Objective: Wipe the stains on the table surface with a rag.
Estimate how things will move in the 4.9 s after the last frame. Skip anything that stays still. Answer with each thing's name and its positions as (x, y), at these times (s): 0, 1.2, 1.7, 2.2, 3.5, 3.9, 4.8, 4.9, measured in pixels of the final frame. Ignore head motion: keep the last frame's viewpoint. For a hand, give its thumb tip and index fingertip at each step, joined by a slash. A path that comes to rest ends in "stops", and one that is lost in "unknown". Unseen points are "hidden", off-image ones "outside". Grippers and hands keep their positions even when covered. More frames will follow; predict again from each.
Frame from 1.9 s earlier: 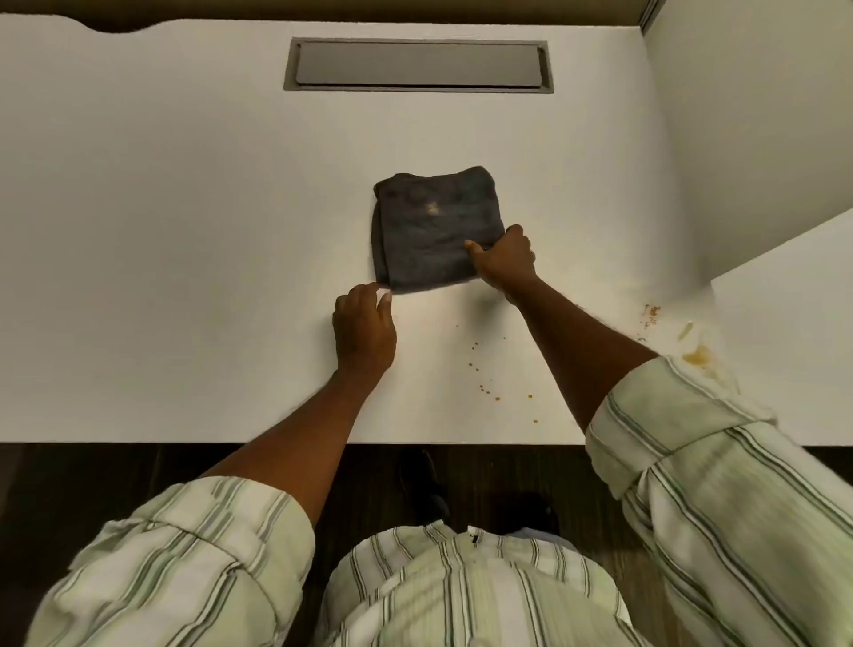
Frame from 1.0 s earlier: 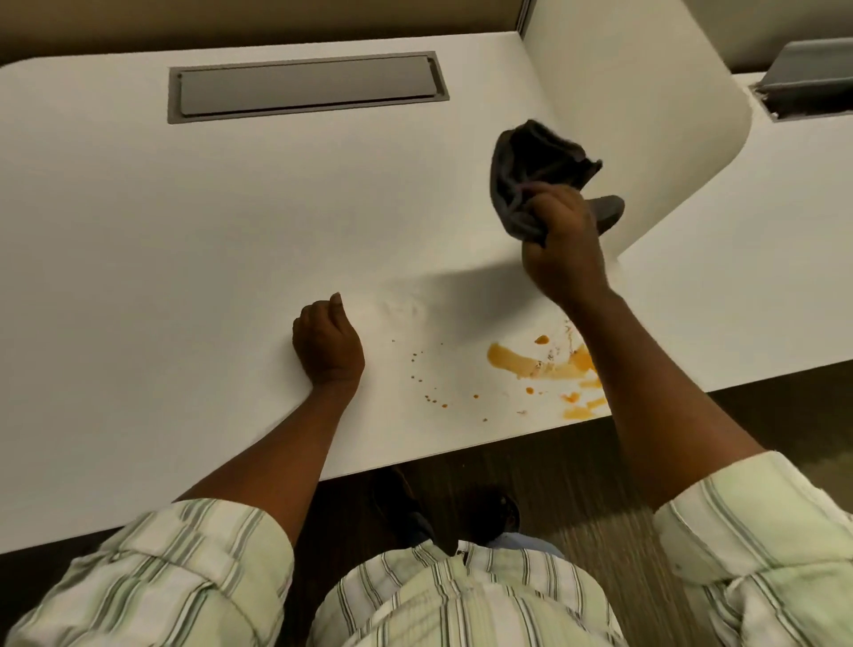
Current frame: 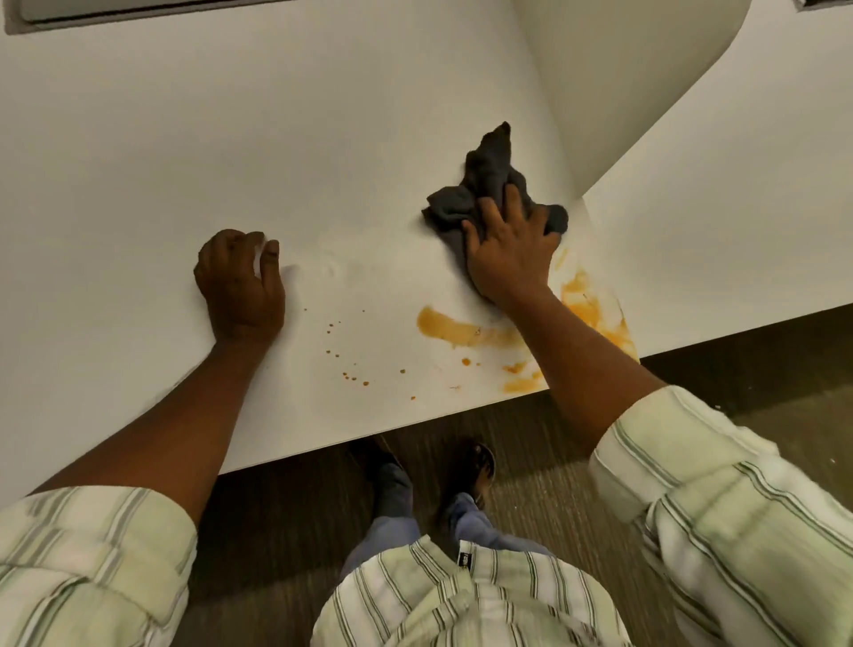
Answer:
dark grey rag: (490, 207) (438, 240) (360, 291) (366, 350) (451, 316) (513, 285) (492, 294) (525, 252)
left hand: (264, 245)/(261, 247) (250, 243)/(255, 245) (238, 248)/(247, 251) (221, 243)/(241, 235) (239, 239)/(257, 256) (259, 276)/(276, 286) (378, 234)/(376, 239) (380, 230)/(379, 234)
right hand: (473, 226)/(487, 211) (432, 248)/(442, 232) (348, 296)/(350, 269) (357, 350)/(340, 335) (427, 346)/(422, 297) (492, 310)/(493, 262) (454, 293)/(471, 256) (493, 266)/(500, 225)

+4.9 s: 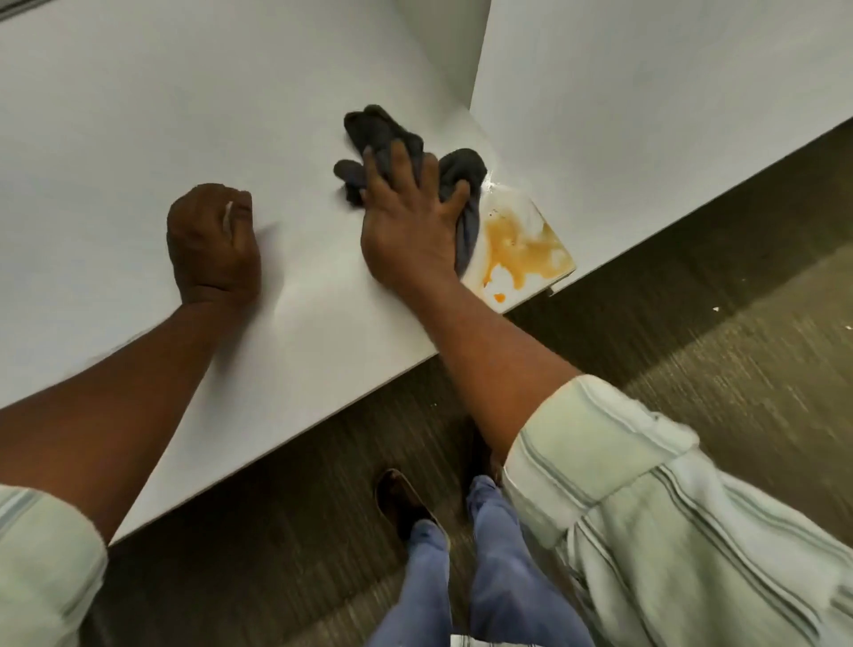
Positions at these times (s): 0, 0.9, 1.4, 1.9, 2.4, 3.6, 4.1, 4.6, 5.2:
dark grey rag: (413, 180) (453, 203) (493, 227) (531, 217) (508, 195) (467, 226) (406, 253) (420, 136) (375, 156)
right hand: (382, 206)/(375, 157) (423, 226)/(422, 164) (462, 261)/(475, 202) (510, 246)/(516, 180) (482, 222)/(471, 175) (440, 263)/(450, 246) (377, 269)/(394, 267) (380, 146)/(382, 136) (335, 173)/(347, 168)

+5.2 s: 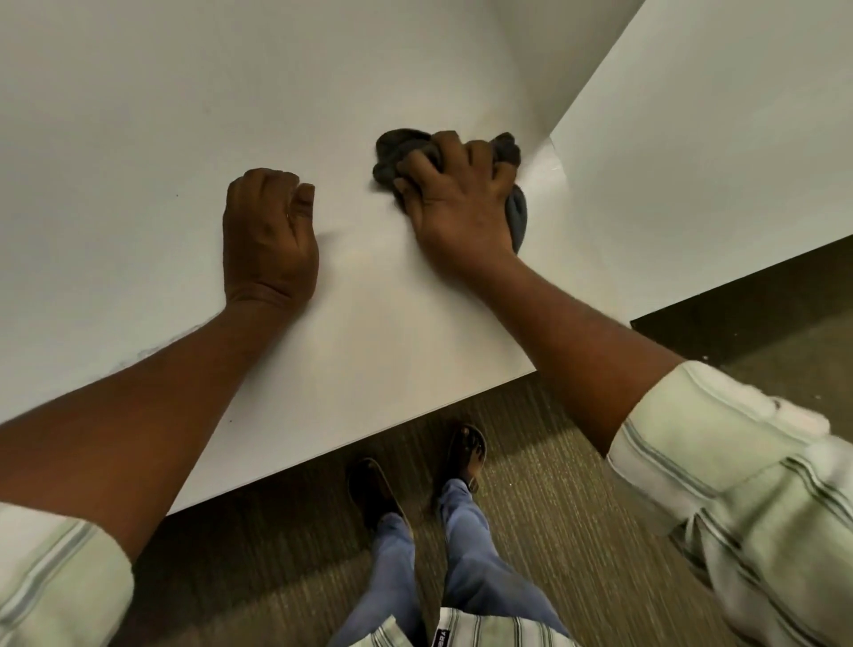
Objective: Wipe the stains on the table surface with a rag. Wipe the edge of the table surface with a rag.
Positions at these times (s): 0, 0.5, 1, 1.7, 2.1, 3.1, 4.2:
dark grey rag: (450, 173) (472, 229) (521, 179) (540, 198) (595, 152) (705, 278) (519, 448)
left hand: (292, 186)/(294, 194) (288, 190)/(294, 196) (284, 186)/(290, 197) (281, 186)/(288, 192) (280, 192)/(290, 194) (361, 210)/(333, 186) (512, 338)/(494, 303)
right hand: (406, 184)/(416, 178) (440, 235)/(436, 216) (487, 211)/(476, 177) (508, 230)/(494, 195) (569, 169)/(560, 126) (683, 261)/(687, 248) (527, 454)/(543, 431)

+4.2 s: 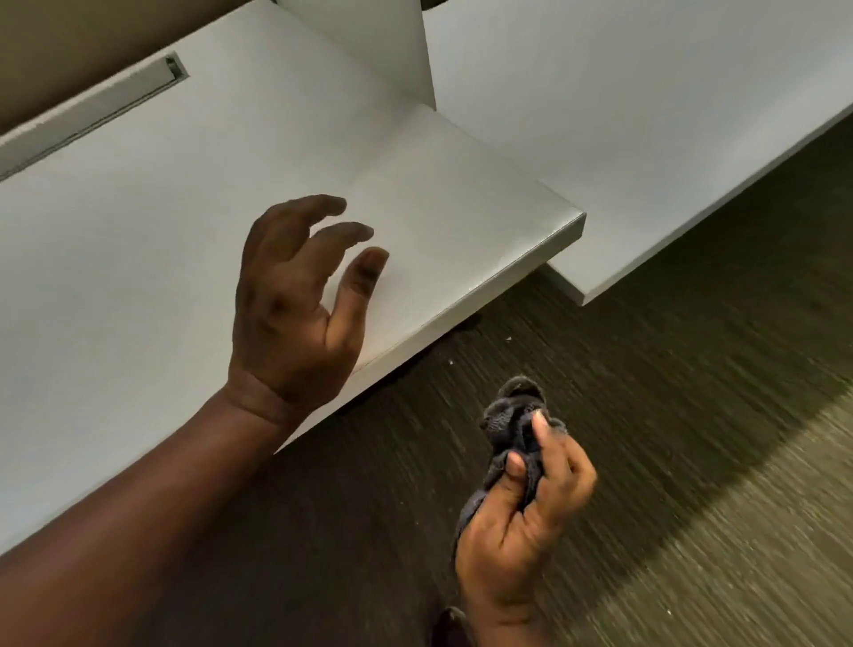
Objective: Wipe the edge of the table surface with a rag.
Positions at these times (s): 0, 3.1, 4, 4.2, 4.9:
dark grey rag: (510, 447) (498, 308) (441, 332) (553, 258) (461, 343)
left hand: (364, 236)/(357, 225) (344, 242)/(343, 200) (358, 251)/(349, 206) (356, 250)/(348, 204) (358, 253)/(351, 212)
right hand: (524, 451)/(538, 411) (513, 280)/(527, 253) (412, 343)/(435, 295) (554, 249)/(589, 222) (429, 349)/(448, 315)

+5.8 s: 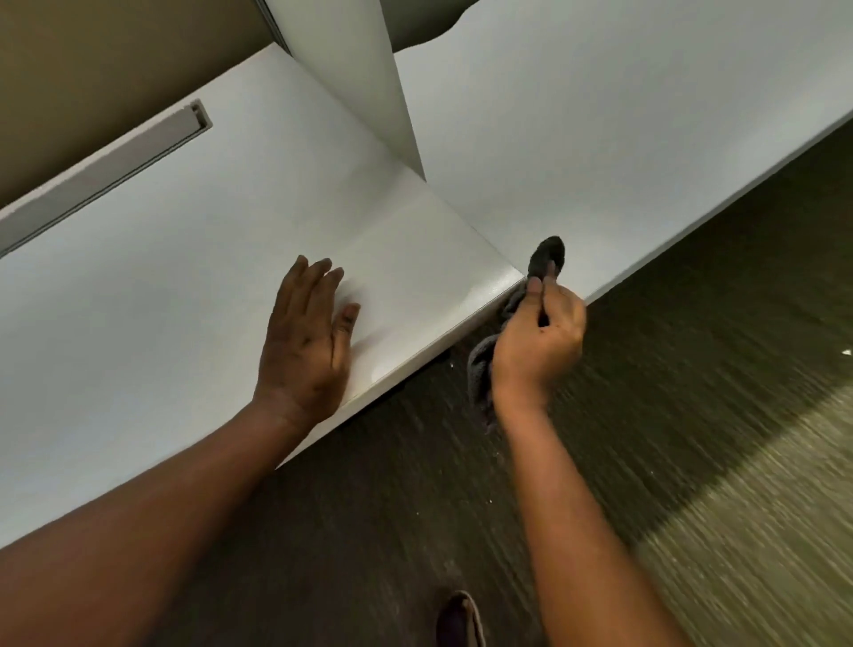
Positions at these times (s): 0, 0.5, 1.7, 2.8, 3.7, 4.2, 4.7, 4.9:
dark grey rag: (516, 313) (536, 369) (574, 252) (549, 249) (536, 273) (446, 225) (476, 249) (509, 288)
left hand: (346, 306)/(337, 271) (351, 302)/(340, 273) (342, 332)/(343, 332) (424, 177)/(434, 232) (426, 190)/(434, 242) (424, 195)/(439, 244) (416, 198)/(436, 244) (415, 201)/(433, 248)
right hand: (534, 284)/(537, 276) (566, 319)/(572, 300) (562, 200)/(540, 202) (553, 236)/(547, 211) (531, 254)/(519, 233) (449, 217)/(433, 201) (486, 260)/(465, 242) (500, 275)/(476, 256)

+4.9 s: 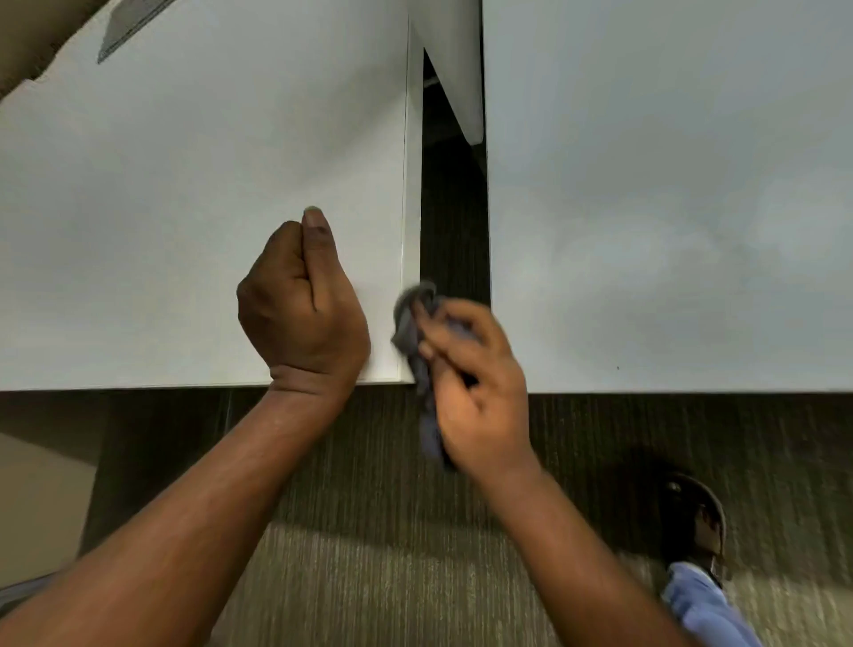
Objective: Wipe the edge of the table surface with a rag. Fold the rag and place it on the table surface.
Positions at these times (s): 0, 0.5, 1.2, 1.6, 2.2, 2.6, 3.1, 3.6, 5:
dark grey rag: (424, 354) (409, 396) (422, 326) (424, 212) (449, 433) (365, 486) (171, 388) (142, 199) (99, 169)
left hand: (295, 216)/(325, 277) (291, 216)/(324, 271) (294, 221)/(324, 270) (299, 216)/(321, 261) (203, 241)/(242, 295) (203, 478)/(252, 521) outside/(51, 415) outside/(20, 208) (42, 176)/(61, 150)
right hand: (425, 331)/(410, 291) (415, 406)/(406, 372) (427, 332)/(404, 345) (437, 202)/(426, 224) (452, 336)/(424, 368) (433, 337)/(325, 350) (499, 89)/(181, 116) outside/(104, 11) (130, 6)/(103, 119)

